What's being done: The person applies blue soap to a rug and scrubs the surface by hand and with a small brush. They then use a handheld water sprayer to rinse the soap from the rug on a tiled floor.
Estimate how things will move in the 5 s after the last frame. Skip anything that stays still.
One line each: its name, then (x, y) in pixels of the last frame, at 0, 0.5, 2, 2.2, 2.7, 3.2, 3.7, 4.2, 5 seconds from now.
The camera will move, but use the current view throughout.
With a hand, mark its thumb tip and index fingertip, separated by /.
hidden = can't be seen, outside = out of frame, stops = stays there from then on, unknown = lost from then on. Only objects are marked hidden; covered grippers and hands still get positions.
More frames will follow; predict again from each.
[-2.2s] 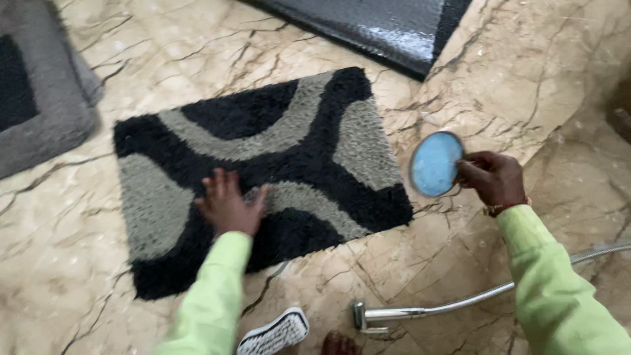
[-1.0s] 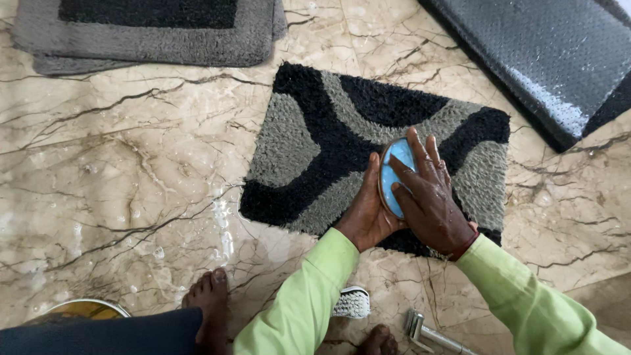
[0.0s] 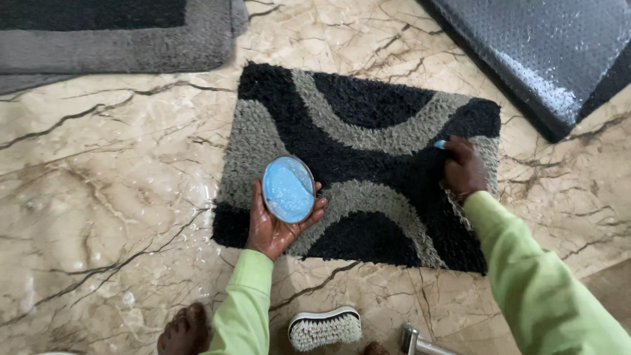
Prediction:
round brown tub of blue soap: (289, 189) (284, 185) (240, 183) (242, 184) (242, 188) (242, 186) (245, 183) (257, 181) (257, 184)
left hand: (252, 179)/(302, 174) (249, 178)/(300, 172) (200, 181)/(258, 169) (204, 181)/(260, 169) (207, 184)/(256, 170) (207, 182)/(256, 169) (209, 180)/(258, 169) (223, 174)/(272, 169) (222, 177)/(272, 170)
right hand: (450, 158)/(443, 142) (470, 188)/(462, 177) (300, 196)/(289, 177) (303, 133)/(317, 95) (389, 168)/(428, 140) (397, 158)/(442, 133) (400, 219)/(435, 189) (326, 207)/(346, 168) (378, 142)/(423, 124)

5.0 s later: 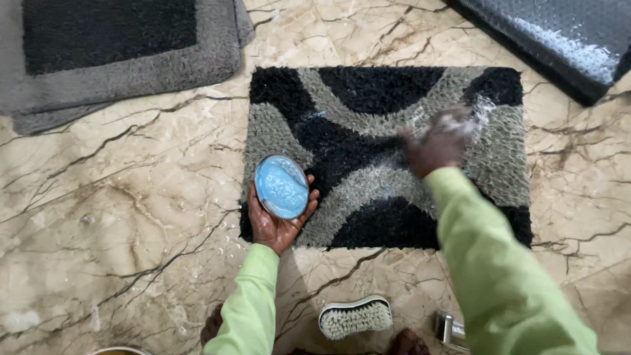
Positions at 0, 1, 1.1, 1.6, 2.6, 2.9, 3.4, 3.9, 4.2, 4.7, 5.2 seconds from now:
round brown tub of blue soap: (282, 186) (278, 183) (279, 182) (290, 188) (293, 186) (298, 162) (403, 38) (426, 53) (332, 152) (284, 155) (384, 135)
left hand: (249, 183)/(295, 171) (246, 178)/(294, 168) (249, 178)/(296, 167) (262, 177)/(299, 168) (265, 176)/(302, 164) (280, 157)/(297, 135) (393, 49)/outside (416, 50)/outside (333, 150)/(327, 98) (276, 123)/(287, 128) (356, 85)/(391, 113)
right hand: (399, 129)/(446, 103) (351, 97)/(388, 65) (354, 121)/(389, 88) (297, 196)/(296, 164) (336, 210)/(336, 180) (368, 176)/(366, 159) (410, 145)/(407, 134) (415, 155)/(411, 146) (410, 161)/(408, 151) (304, 213)/(306, 186) (326, 210)/(338, 170)

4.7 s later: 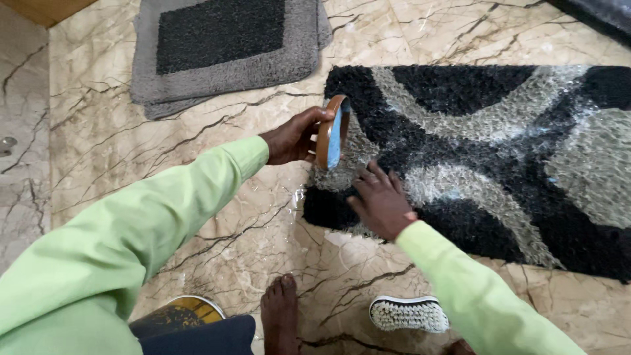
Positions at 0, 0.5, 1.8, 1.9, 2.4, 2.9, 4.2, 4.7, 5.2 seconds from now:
round brown tub of blue soap: (333, 133) (418, 112) (604, 137) stops
left hand: (330, 110)/(340, 123) (402, 73)/(437, 103) (367, 209)/(350, 177) (371, 227)/(346, 193) (322, 177)/(312, 157) (368, 142)/(340, 112) (364, 154)/(340, 123) (364, 154)/(338, 124) (362, 155)/(335, 124)
right hand: (350, 203)/(355, 179) (373, 205)/(387, 167) (420, 226)/(411, 188) (402, 215)/(396, 179) (337, 186)/(328, 158) (360, 117)/(373, 90) (320, 116)/(328, 84) (386, 73)/(413, 49) (375, 116)/(394, 84)

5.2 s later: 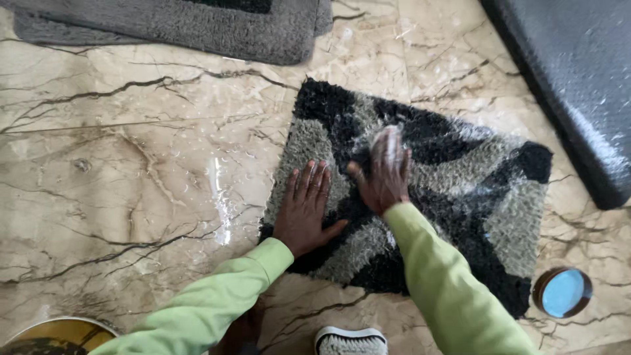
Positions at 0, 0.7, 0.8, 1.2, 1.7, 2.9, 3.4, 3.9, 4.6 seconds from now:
left hand: (345, 221)/(323, 169) (342, 222)/(322, 170) (343, 224)/(323, 178) (344, 221)/(325, 173) (340, 221)/(321, 171) (346, 229)/(328, 178) (346, 226)/(329, 176) (350, 226)/(334, 176) (350, 231)/(333, 180)
right hand: (361, 160)/(392, 132) (328, 165)/(346, 130) (330, 140)/(351, 111) (334, 165)/(359, 129) (340, 146)/(367, 112) (431, 156)/(482, 139) (406, 186)/(451, 168) (395, 201)/(442, 179) (474, 131)/(515, 125)

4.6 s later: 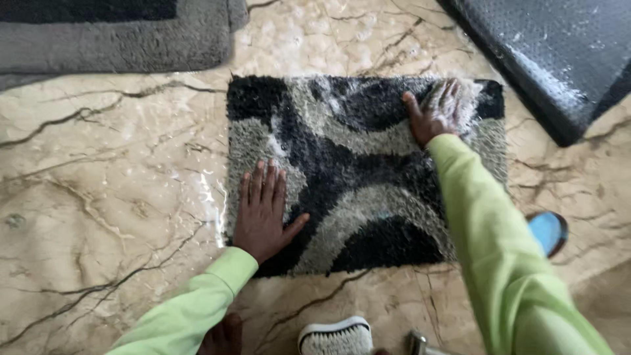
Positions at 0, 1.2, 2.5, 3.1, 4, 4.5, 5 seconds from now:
round brown tub of blue soap: (546, 234) (546, 234) (546, 234) (546, 234) (546, 234) (546, 234) (559, 232)
right hand: (407, 93)/(445, 80) (441, 177)/(494, 188) (411, 158)/(443, 131) (410, 93)/(439, 69) (384, 203)/(413, 186) (409, 193)/(447, 182) (502, 237)/(526, 229)

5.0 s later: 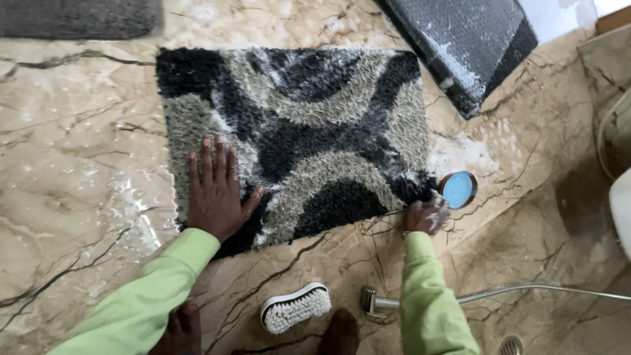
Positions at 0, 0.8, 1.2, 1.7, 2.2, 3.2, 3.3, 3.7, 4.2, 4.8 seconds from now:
round brown tub of blue soap: (457, 189) (517, 161) (517, 161) (517, 161) (517, 161) (517, 161) (517, 161) (517, 161) (517, 161) hidden
left hand: (262, 188)/(230, 147) (246, 181)/(232, 151) (245, 203)/(223, 171) (251, 207)/(221, 172) (256, 203)/(226, 167) (255, 205)/(227, 170) (253, 204)/(224, 168) (252, 205)/(223, 168) (249, 209)/(222, 170) (245, 209)/(219, 170)
right hand: (419, 200)/(436, 193) (251, 219)/(282, 181) (260, 192)/(286, 159) (369, 155)/(403, 153) (346, 148)/(379, 141) (362, 139)/(391, 140) (354, 143)/(385, 138) (403, 136)/(423, 147) (280, 91)/(290, 75) (221, 87)/(240, 69)

